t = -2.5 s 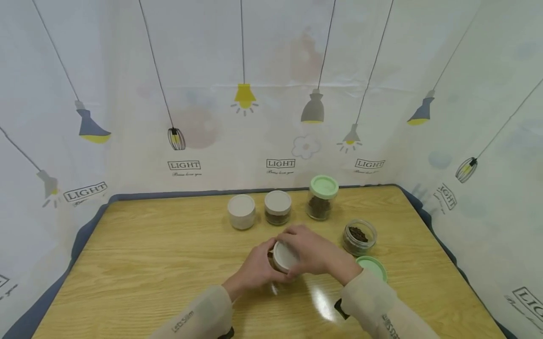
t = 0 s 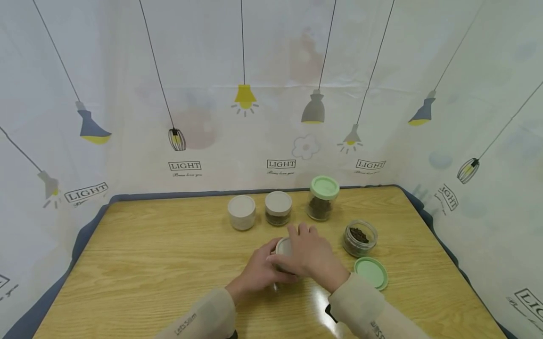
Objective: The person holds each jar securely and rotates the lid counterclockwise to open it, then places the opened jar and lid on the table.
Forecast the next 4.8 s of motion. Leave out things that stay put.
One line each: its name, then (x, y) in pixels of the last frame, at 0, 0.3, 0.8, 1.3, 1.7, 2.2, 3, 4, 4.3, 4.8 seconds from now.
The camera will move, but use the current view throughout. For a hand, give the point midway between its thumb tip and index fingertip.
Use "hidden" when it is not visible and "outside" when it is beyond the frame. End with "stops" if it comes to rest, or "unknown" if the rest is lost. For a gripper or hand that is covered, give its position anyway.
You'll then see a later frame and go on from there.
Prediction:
right hand: (280, 238) (280, 244) (277, 253) (277, 238) (279, 246) (281, 251) (279, 244) (282, 258) (275, 251) (279, 251)

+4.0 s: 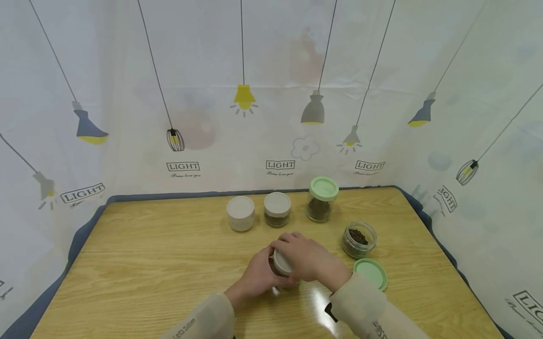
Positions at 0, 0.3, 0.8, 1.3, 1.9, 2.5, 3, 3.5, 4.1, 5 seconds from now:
clear jar of dark beans: (281, 267) (279, 266) (279, 265) (281, 269) (283, 270) (283, 270) (285, 263) (291, 260) (294, 260) (295, 260)
white screw lid: (283, 259) (283, 258) (282, 255) (283, 259) (283, 256) (285, 254) (299, 251) (317, 254) (333, 261) (334, 274)
right hand: (281, 260) (274, 252) (279, 253) (280, 256) (279, 250) (280, 248) (294, 248) (310, 251) (327, 256) (332, 265)

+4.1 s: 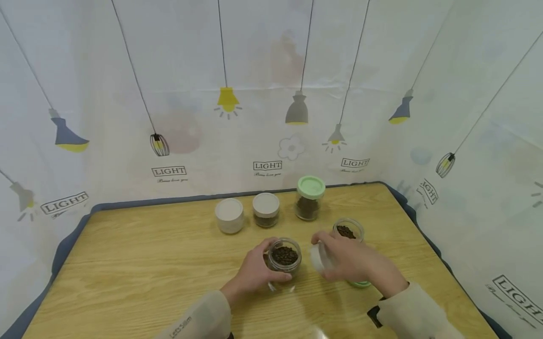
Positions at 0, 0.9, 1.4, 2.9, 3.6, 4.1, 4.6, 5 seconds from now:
clear jar of dark beans: (283, 259) (285, 258) (286, 258) (299, 239) (313, 238) stops
white screw lid: (321, 258) (323, 269) (325, 273) stops
left hand: (285, 251) (286, 252) (286, 251) (301, 234) (312, 233) (316, 233) (316, 233) (305, 235)
right hand: (314, 254) (321, 262) (321, 266) (327, 264) (330, 264) (330, 263) (329, 262) (330, 257)

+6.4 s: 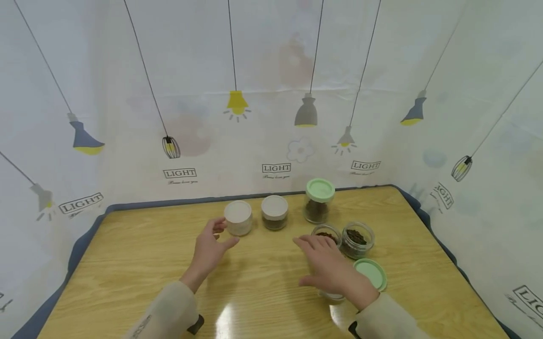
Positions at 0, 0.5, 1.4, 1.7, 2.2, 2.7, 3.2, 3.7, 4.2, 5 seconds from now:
clear jar with pale contents: (239, 225) (239, 225) (239, 224) (240, 224) (240, 227) (239, 236) (251, 249) (265, 260) (266, 271) (267, 274)
white screw lid: (238, 212) (238, 212) (238, 212) (239, 212) (239, 214) (239, 223) (252, 237) (267, 250) (269, 260) (268, 263)
left hand: (235, 225) (231, 223) (242, 216) (242, 215) (244, 218) (244, 226) (256, 240) (270, 250) (276, 259) (278, 260)
right hand: (295, 255) (289, 259) (284, 265) (283, 265) (279, 262) (268, 258) (269, 252) (272, 247) (267, 256) (265, 259)

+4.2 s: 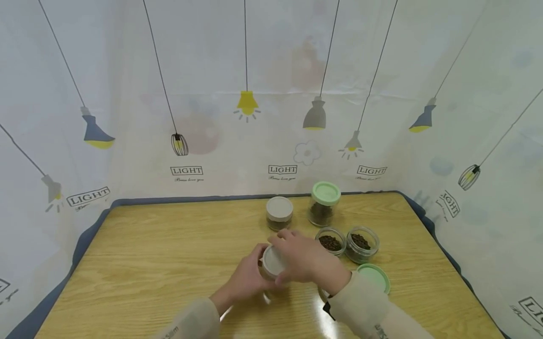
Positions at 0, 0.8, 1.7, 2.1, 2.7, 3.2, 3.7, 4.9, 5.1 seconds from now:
clear jar with pale contents: (271, 271) (272, 275) (271, 277) (273, 282) stops
white screw lid: (275, 261) (274, 263) (274, 266) (275, 272) (276, 266) (274, 264) (274, 269) stops
right hand: (273, 257) (270, 260) (274, 264) (273, 272) (273, 253) (272, 261) stops

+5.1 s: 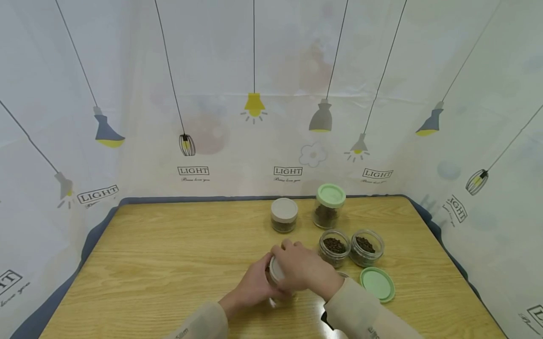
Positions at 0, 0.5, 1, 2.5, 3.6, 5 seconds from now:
right hand: (277, 266) (269, 260) (274, 261) (274, 260) (270, 255) (274, 269)

